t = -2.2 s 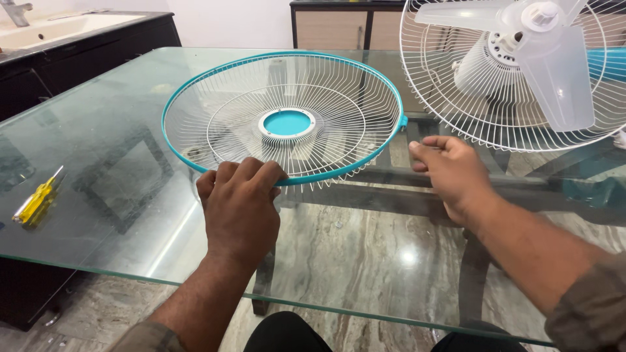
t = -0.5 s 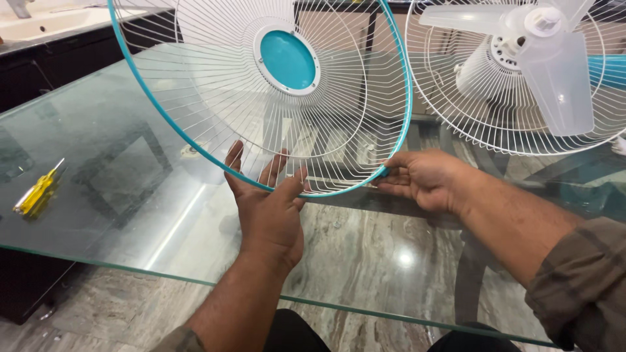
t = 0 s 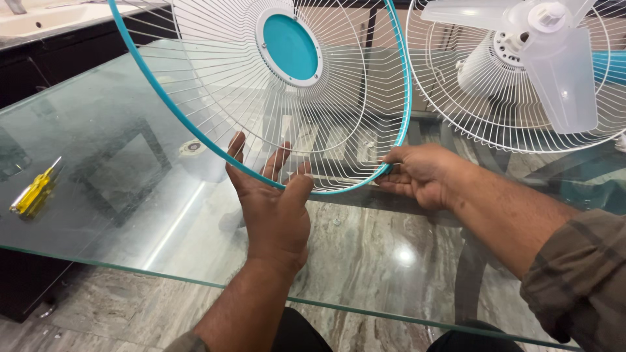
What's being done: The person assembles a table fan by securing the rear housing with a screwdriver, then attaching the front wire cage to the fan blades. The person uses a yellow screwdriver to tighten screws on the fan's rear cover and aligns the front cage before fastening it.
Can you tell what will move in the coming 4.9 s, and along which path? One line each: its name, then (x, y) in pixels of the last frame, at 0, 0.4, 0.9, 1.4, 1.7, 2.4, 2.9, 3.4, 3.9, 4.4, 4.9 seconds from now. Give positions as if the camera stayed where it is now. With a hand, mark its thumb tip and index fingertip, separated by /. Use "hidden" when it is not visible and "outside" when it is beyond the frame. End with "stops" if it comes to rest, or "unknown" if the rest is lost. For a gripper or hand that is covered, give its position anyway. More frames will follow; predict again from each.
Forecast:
teal-rimmed front wire fan cage: (281, 51) (275, 70) (277, 114) (282, 119) (281, 118) (281, 116) (281, 116) (280, 110) (264, 36) (286, 41) (284, 45)
yellow screwdriver: (36, 190) (36, 190) (36, 190) (36, 190) (36, 190) (336, 134) (423, 143) (403, 135) (347, 167) (342, 163) (330, 158)
left hand: (304, 179)/(243, 134) (299, 176)/(240, 146) (279, 166)/(246, 171) (161, 163)/(154, 185) (53, 195)/(32, 193) (320, 154)/(316, 139) (294, 156)/(233, 132) (258, 162)/(257, 164) (267, 162)/(224, 124) (273, 167)/(230, 126) (284, 168)/(235, 127)
right hand: (387, 155)/(382, 163) (384, 157)/(378, 167) (380, 147)/(375, 162) (388, 132)/(385, 157) (385, 137)/(384, 158) (399, 138)/(378, 163) (420, 135)/(408, 150) (408, 133)/(388, 154) (341, 177)/(333, 162) (340, 175)/(332, 168) (337, 170)/(331, 166)

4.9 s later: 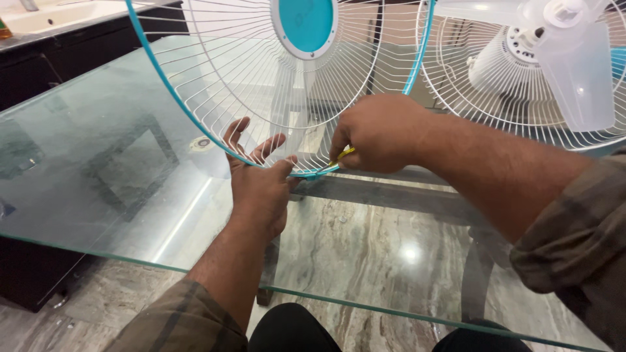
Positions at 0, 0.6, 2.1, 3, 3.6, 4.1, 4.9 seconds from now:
teal-rimmed front wire fan cage: (296, 37) (297, 35) (342, 34) (341, 38) (347, 33) (342, 30) (349, 36)
yellow screwdriver: (344, 154) (342, 177) (346, 182) (337, 178) (351, 174) (364, 169) (337, 162)
left hand: (295, 164)/(246, 122) (298, 164)/(249, 121) (316, 162)/(296, 149) (318, 161)/(294, 163) (314, 158)/(289, 159) (311, 156)/(287, 158) (313, 156)/(301, 160)
right hand: (349, 166)/(342, 162) (337, 184)/(338, 175) (341, 188)/(346, 180) (340, 194)/(350, 192) (343, 183)/(346, 172) (356, 175)/(357, 167) (345, 163)/(342, 165)

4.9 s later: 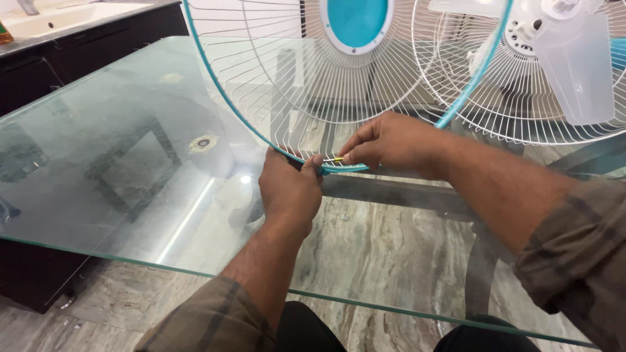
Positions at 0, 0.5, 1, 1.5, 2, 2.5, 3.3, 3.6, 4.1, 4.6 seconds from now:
teal-rimmed front wire fan cage: (350, 34) (345, 43) (356, 33) (345, 37) (365, 26) (357, 37) (351, 38) (336, 27) (330, 37) (328, 39)
yellow screwdriver: (339, 159) (340, 160) (332, 160) (333, 163) (331, 166) (329, 170) (375, 168) (414, 158) (447, 124) (426, 125)
left hand: (315, 154)/(303, 159) (294, 148)/(305, 164) (297, 147)/(304, 162) (300, 150)/(307, 166) (310, 150)/(310, 163) (307, 149)/(306, 163) (320, 159)/(294, 158) (298, 160)/(275, 154) (299, 159)/(269, 151) (317, 155)/(286, 128)
right hand: (347, 161)/(343, 163) (344, 161)/(343, 163) (336, 159)/(335, 164) (339, 166)/(341, 166) (327, 179)/(338, 161) (329, 180)/(339, 167) (365, 178)/(378, 178) (392, 153)/(411, 161) (410, 143)/(417, 140) (393, 149)/(411, 145)

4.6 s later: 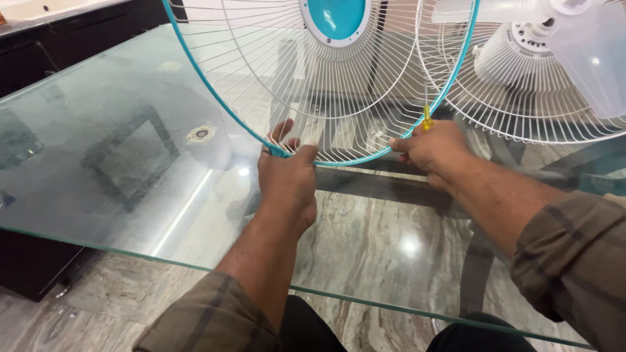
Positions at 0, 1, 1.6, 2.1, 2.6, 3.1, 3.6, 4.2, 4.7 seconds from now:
teal-rimmed front wire fan cage: (329, 29) (317, 24) (324, 26) (313, 25) (347, 21) (408, 21) (346, 16) (328, 22) (321, 23)
yellow screwdriver: (426, 119) (360, 169) (346, 157) (339, 169) (343, 158) (353, 157) (348, 162) (347, 170) (343, 169)
left hand: (316, 148)/(285, 120) (309, 153)/(281, 121) (308, 152)/(284, 125) (286, 143)/(283, 132) (319, 154)/(290, 131) (318, 145)/(293, 124) (311, 147)/(289, 130) (305, 150)/(283, 137) (312, 151)/(285, 139)
right hand: (392, 144)/(411, 140) (365, 166)/(354, 164) (350, 158)/(351, 158) (346, 171)/(349, 170) (350, 159)/(353, 157) (357, 156)/(362, 155) (356, 162)/(361, 160) (350, 174)/(361, 178) (348, 177)/(359, 179)

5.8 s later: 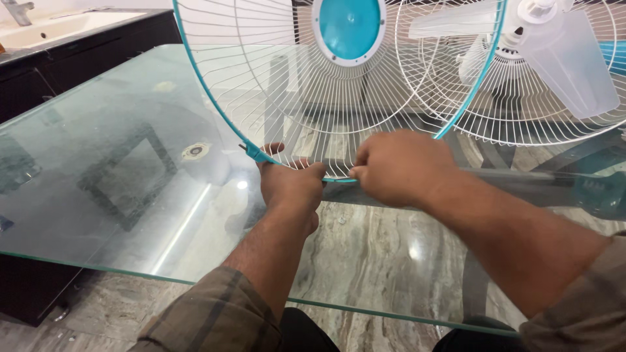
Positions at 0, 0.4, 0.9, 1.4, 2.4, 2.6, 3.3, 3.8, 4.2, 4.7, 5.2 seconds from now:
teal-rimmed front wire fan cage: (344, 39) (327, 43) (319, 51) (309, 53) (304, 47) (316, 45) (302, 47) (313, 46) (321, 48) (325, 51) (315, 49)
yellow screwdriver: (422, 145) (449, 134) (430, 134) (423, 133) (360, 174) (364, 173) (363, 182) (384, 168) (387, 163) (387, 164) (402, 158)
left hand: (323, 168)/(280, 147) (318, 168)/(276, 151) (318, 172)/(269, 154) (323, 170)/(261, 156) (317, 171)/(252, 149) (318, 171)/(253, 144) (307, 167)/(248, 153) (309, 170)/(248, 148) (315, 170)/(251, 146) (315, 173)/(253, 146) (310, 171)/(247, 152)
right hand: (353, 175)/(360, 173) (411, 143)/(433, 148) (392, 156)/(397, 152) (386, 153)/(391, 153) (370, 177)/(369, 172) (373, 172)/(369, 167) (363, 186)/(367, 182) (392, 170)/(390, 165) (392, 165)/(392, 163) (395, 162)/(396, 161) (396, 164)/(391, 161)

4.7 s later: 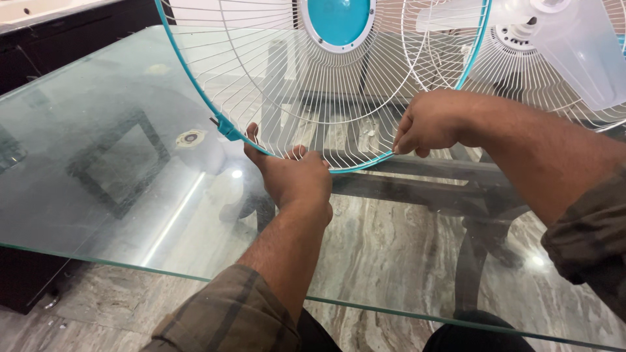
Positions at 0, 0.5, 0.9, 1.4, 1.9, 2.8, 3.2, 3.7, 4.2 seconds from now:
teal-rimmed front wire fan cage: (332, 31) (322, 29) (302, 26) (295, 40) (302, 34) (281, 59) (267, 93) (252, 109) (253, 110)
yellow screwdriver: (391, 154) (406, 147) (418, 142) (433, 136) (404, 158) (408, 132) (390, 142) (409, 139) (401, 149)
left hand: (318, 160)/(254, 130) (313, 157)/(247, 137) (317, 156)/(244, 141) (309, 158)/(248, 144) (305, 159)/(241, 142) (292, 170)/(202, 164) (282, 166)/(195, 119) (350, 143)/(345, 147) (378, 134)/(370, 145)
right hand: (400, 151)/(400, 150) (400, 153)/(396, 150) (397, 152)/(393, 147) (404, 151)/(418, 160) (385, 145)/(382, 146) (375, 145)/(380, 142) (362, 142)/(362, 143) (375, 131)/(368, 136) (379, 134)/(369, 139)

